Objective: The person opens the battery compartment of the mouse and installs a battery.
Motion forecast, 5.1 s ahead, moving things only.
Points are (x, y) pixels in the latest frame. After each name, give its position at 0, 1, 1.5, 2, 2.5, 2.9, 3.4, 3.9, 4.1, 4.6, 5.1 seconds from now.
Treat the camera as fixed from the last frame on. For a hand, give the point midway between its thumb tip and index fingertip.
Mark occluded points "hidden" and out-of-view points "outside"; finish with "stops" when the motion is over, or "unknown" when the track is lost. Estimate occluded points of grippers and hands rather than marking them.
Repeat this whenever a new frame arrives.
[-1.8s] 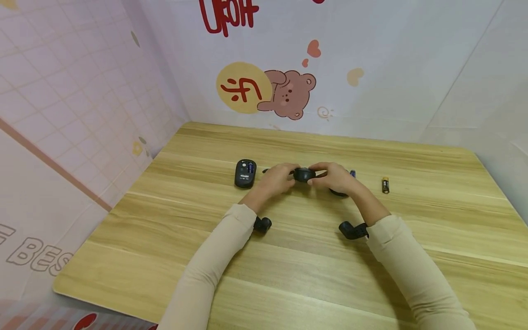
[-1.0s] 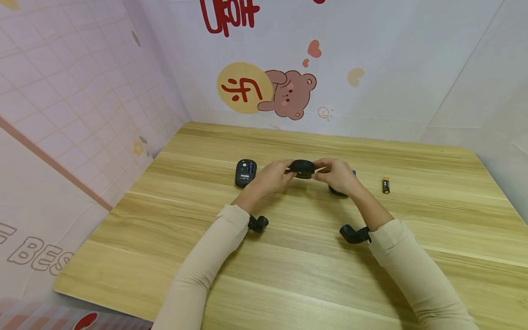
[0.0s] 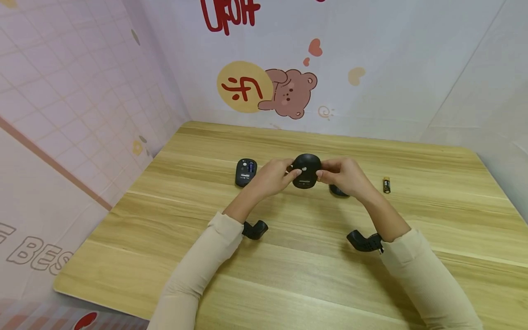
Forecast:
black wireless mouse: (306, 171) (311, 187) (310, 194) (312, 196) (309, 196) (310, 195) (311, 195) (311, 196) (310, 197) (308, 197) (306, 194)
black curved battery cover: (309, 159) (316, 172) (315, 179) (317, 180) (315, 179) (318, 175) (318, 172) (319, 169) (320, 167) (319, 165) (316, 158)
left hand: (301, 170) (306, 179) (306, 187) (308, 188) (306, 188) (307, 187) (307, 186) (308, 187) (307, 187) (306, 187) (301, 182)
right hand: (318, 170) (325, 182) (324, 191) (321, 181) (318, 184) (318, 183) (318, 181) (319, 182) (320, 181) (319, 181) (317, 174)

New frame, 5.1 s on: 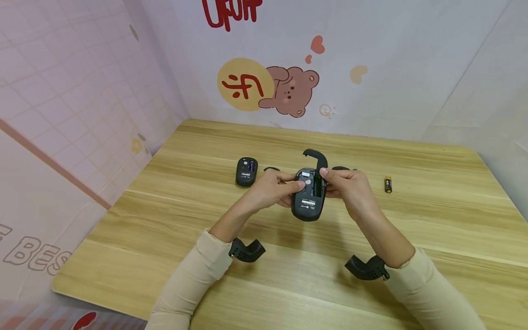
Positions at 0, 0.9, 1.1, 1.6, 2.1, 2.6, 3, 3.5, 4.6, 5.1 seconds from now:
black wireless mouse: (309, 194) (292, 177) (289, 175) (290, 175) (287, 173) (289, 173) (292, 176) stops
black curved battery cover: (319, 158) (335, 147) (328, 157) (317, 169) (314, 173) stops
left hand: (304, 182) (287, 169) (284, 166) (284, 166) (282, 164) (284, 166) (287, 167) stops
right hand: (320, 173) (333, 157) (332, 164) (323, 173) (324, 182) (322, 183) (323, 183) (322, 184) (362, 170) (358, 175)

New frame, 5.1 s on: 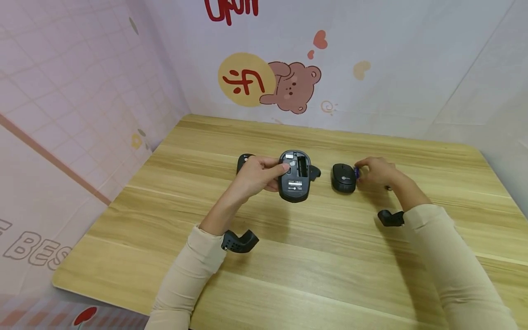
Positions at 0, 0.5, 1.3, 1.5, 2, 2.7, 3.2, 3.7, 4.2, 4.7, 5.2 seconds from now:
blue AA battery: (358, 172) (363, 167) (350, 160) (346, 158) (339, 161) (320, 159) (311, 162) (311, 166) (309, 171) stops
right hand: (359, 173) (362, 167) (350, 160) (346, 159) (341, 160) (325, 153) (316, 155) (315, 158) (312, 166) stops

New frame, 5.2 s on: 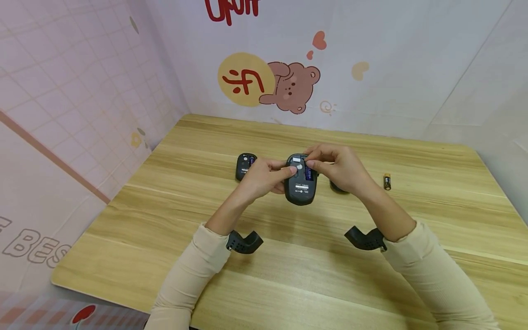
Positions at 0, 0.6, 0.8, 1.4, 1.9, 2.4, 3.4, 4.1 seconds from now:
black wireless mouse: (301, 179) (302, 180) (302, 180) (304, 180) (303, 178) (295, 161) (294, 169) (291, 174)
blue AA battery: (309, 171) (309, 171) (309, 171) (311, 172) (311, 170) (301, 153) (300, 164) (297, 168)
left hand: (296, 168) (297, 168) (297, 169) (299, 169) (298, 166) (289, 151) (290, 160) (287, 165)
right hand: (308, 165) (309, 166) (309, 167) (312, 167) (316, 162) (326, 159) (325, 164) (326, 164)

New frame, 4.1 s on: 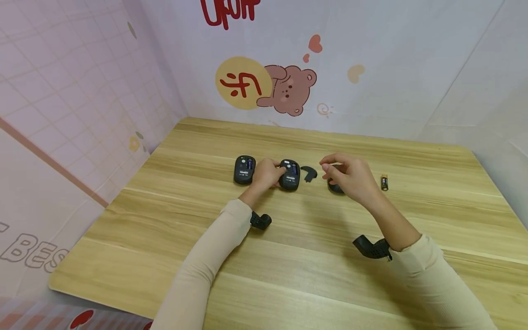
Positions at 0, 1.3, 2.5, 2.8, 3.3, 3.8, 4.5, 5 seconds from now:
black wireless mouse: (336, 184) (336, 184) (339, 178) (338, 178) (336, 176) (335, 169) (330, 165) (326, 167)
left hand: (285, 166) (281, 158) (337, 181) (337, 182) (332, 179) (329, 171) (326, 159) (325, 159)
right hand: (323, 165) (335, 162) (342, 179) (342, 182) (341, 178) (342, 169) (337, 159) (334, 158)

